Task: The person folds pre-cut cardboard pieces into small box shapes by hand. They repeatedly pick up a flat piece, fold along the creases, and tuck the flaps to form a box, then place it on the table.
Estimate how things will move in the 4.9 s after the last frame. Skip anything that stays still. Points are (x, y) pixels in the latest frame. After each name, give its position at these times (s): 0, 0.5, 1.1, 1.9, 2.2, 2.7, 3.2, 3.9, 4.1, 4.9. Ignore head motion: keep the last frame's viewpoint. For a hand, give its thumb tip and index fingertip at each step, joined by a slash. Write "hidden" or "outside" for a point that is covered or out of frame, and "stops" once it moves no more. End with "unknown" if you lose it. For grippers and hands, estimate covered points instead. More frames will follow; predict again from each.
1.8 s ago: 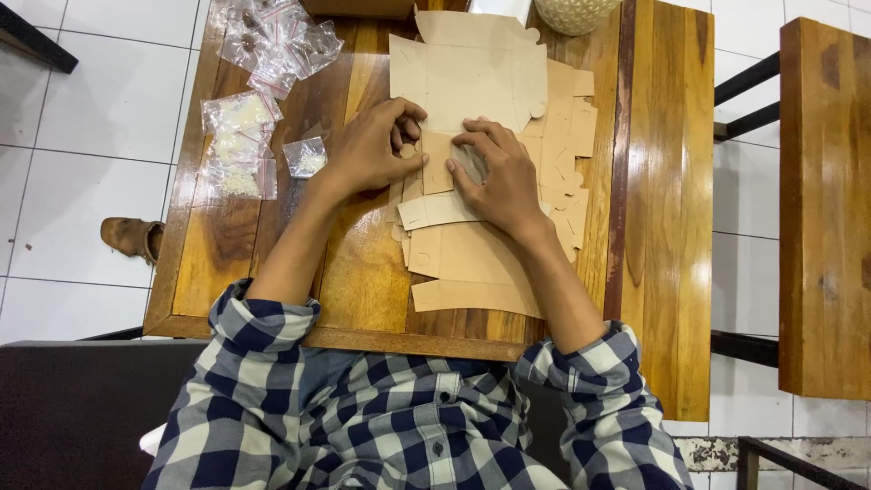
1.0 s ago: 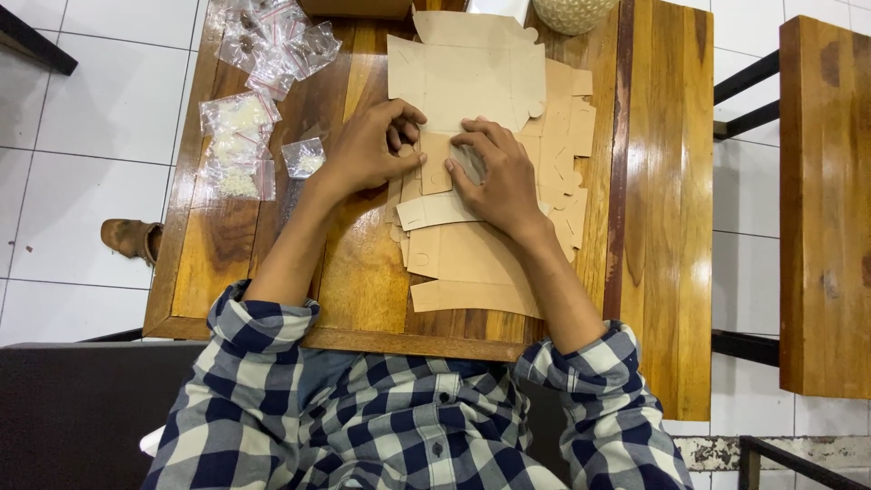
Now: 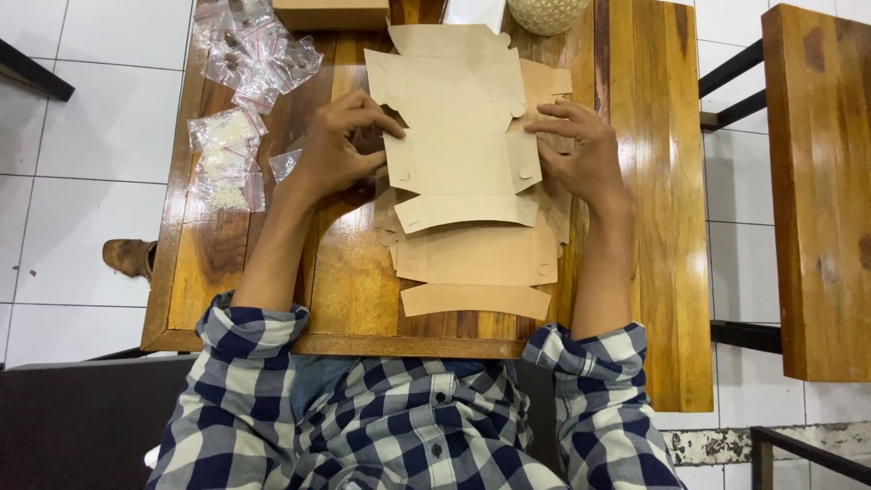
flat pre-cut cardboard box blank: (457, 128) (474, 84) (474, 106) (438, 195) (433, 205) (426, 208) stops
left hand: (397, 150)/(401, 135) (383, 105)/(379, 92) (355, 120)/(344, 112) (383, 149)/(369, 140) (407, 161)/(400, 113) (446, 194)/(466, 139) (460, 201)/(467, 150) stops
right hand: (537, 140)/(526, 128) (554, 110)/(553, 92) (570, 129)/(581, 93) (507, 167)/(504, 173) (490, 190)/(501, 191) (475, 193)/(475, 171) (475, 191)/(496, 107) (478, 134)/(506, 101) (479, 135)/(506, 102) (472, 193)/(505, 98)

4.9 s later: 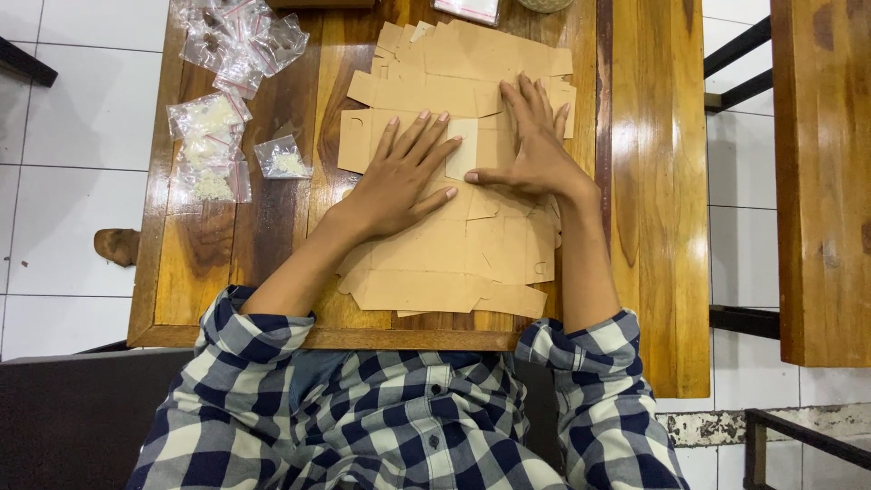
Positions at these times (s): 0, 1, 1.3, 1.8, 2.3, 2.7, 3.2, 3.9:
right hand: (468, 180)/(501, 79) (475, 118)/(501, 86) (471, 139)/(499, 85) (466, 181)/(501, 81) (466, 156)/(501, 80) (475, 125)/(505, 84) (473, 140)/(502, 84) (466, 163)/(499, 84)

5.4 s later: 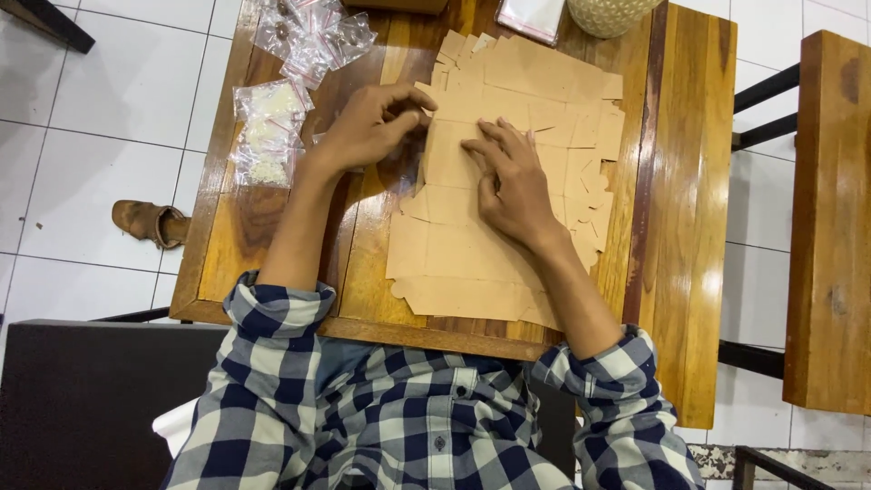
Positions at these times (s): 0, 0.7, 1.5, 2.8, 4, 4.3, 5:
left hand: (420, 116)/(437, 111) (434, 131)/(429, 110) (432, 166)/(431, 116) (429, 177)/(438, 118) (432, 171)/(434, 115) (432, 168)/(434, 114) (436, 129)/(433, 113)

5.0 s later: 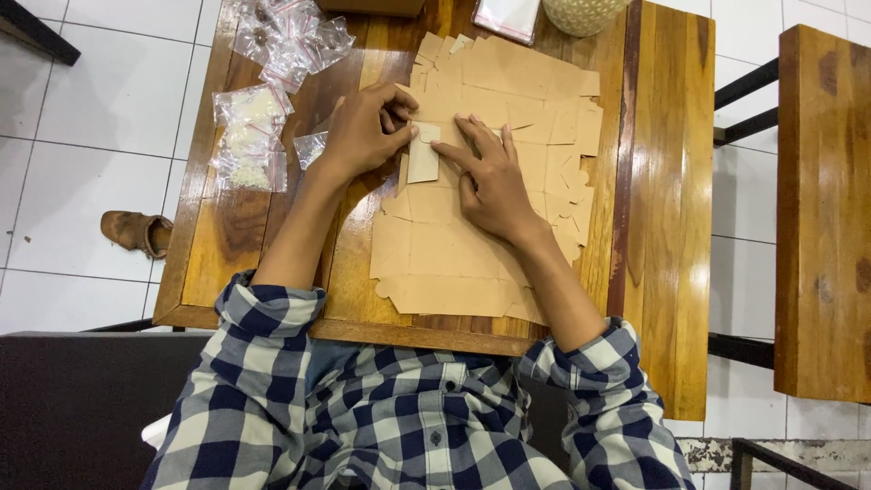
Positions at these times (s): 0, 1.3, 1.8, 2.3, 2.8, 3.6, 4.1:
left hand: (417, 129)/(414, 114) (414, 136)/(412, 109) (415, 133)/(411, 113) (415, 156)/(414, 115) (412, 175)/(416, 112) (417, 128)/(411, 114) (414, 160)/(412, 106)

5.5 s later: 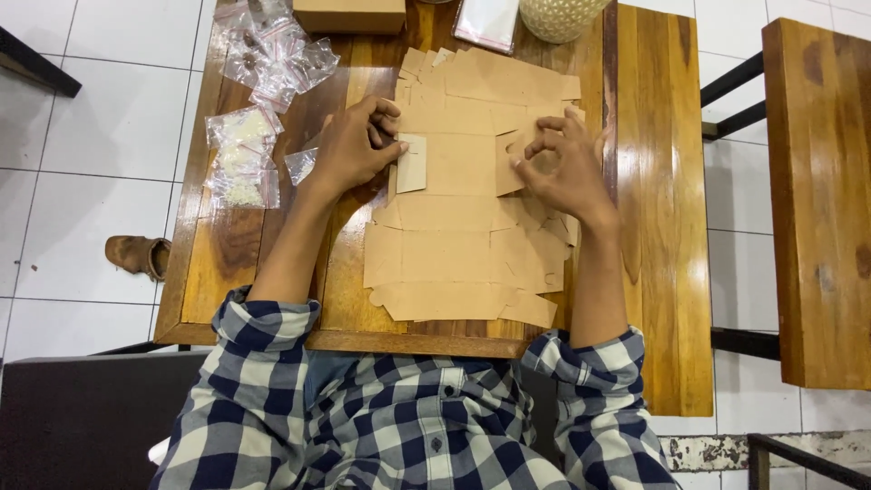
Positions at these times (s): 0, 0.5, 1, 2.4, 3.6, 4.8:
flat pre-cut cardboard box blank: (449, 208) (469, 197) (496, 123) (453, 158) stops
left hand: (399, 151)/(396, 116) (409, 176)/(404, 124) (409, 117)/(391, 88) (472, 202)/(479, 142) (477, 201)/(485, 160) (477, 203)/(485, 160)
right hand: (517, 164)/(527, 162) (528, 132)/(533, 137) (586, 110)/(586, 100) (525, 140)/(506, 146) (491, 169)/(516, 108) (494, 169)/(518, 109)

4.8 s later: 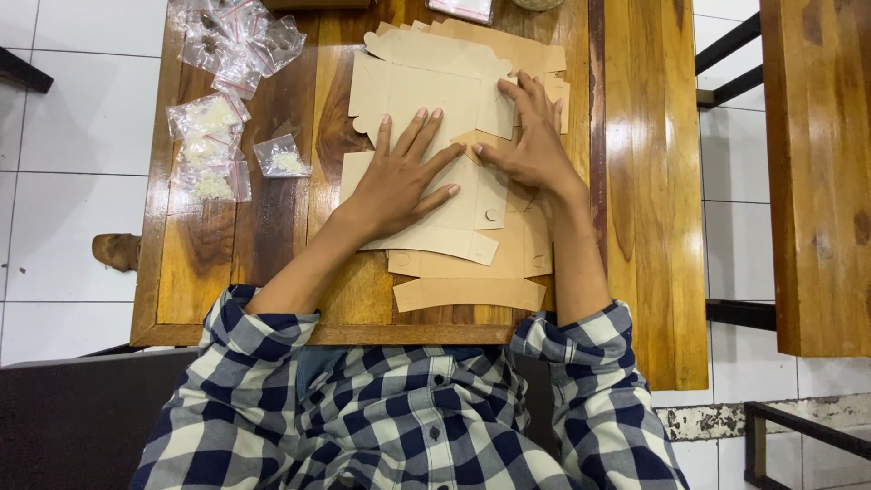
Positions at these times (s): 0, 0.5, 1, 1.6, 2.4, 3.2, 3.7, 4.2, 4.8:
left hand: (457, 188)/(465, 141) (457, 189)/(465, 143) (457, 189)/(464, 142) (458, 188)/(465, 141) (457, 189)/(465, 142) (457, 188)/(467, 139) (458, 188)/(466, 141) (448, 163)/(452, 125) (367, 109)/(363, 116)
right hand: (475, 151)/(498, 85) (475, 164)/(498, 83) (476, 147)/(501, 84) (477, 126)/(502, 84) (474, 155)/(504, 82) (467, 147)/(498, 85) (472, 124)/(499, 86) (473, 152)/(488, 93) (470, 142)/(481, 100)

